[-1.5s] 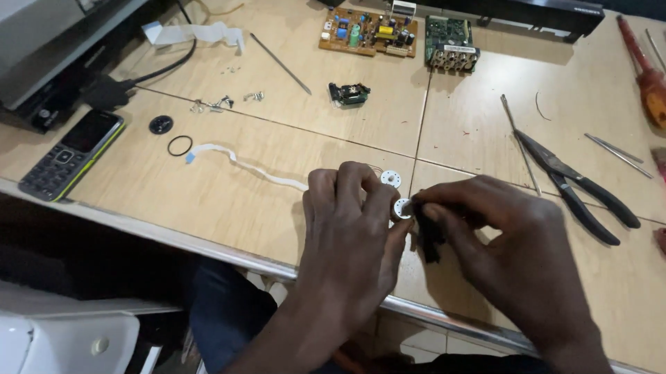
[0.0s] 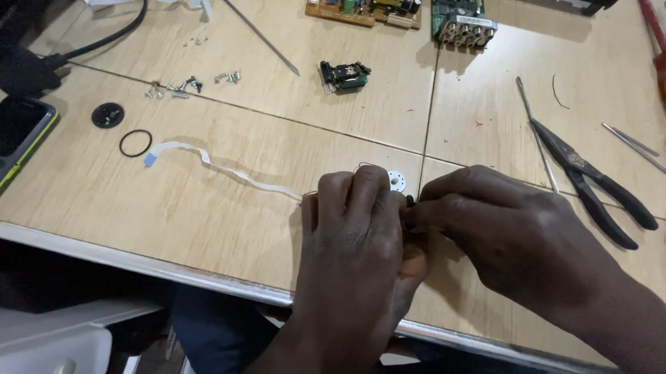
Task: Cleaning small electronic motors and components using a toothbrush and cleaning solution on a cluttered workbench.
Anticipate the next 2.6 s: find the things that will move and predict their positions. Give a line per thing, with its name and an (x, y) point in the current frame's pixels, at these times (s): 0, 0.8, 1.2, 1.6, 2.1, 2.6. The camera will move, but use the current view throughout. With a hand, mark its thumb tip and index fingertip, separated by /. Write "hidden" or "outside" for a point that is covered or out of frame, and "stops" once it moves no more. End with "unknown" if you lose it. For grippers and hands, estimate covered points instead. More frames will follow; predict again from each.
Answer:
small black cloth strip: (412, 211) (434, 241) (435, 246) (437, 248) (434, 242) (454, 245)
left hand: (414, 258)/(399, 214) (410, 257)/(403, 210) (414, 254)/(402, 207) (417, 263)/(401, 210) (415, 243)/(399, 218) (420, 254)/(397, 222)
right hand: (438, 217)/(416, 217) (447, 225)/(411, 217) (444, 231)/(412, 222) (428, 224)/(412, 222) (433, 231)/(417, 223) (460, 233)/(438, 227)

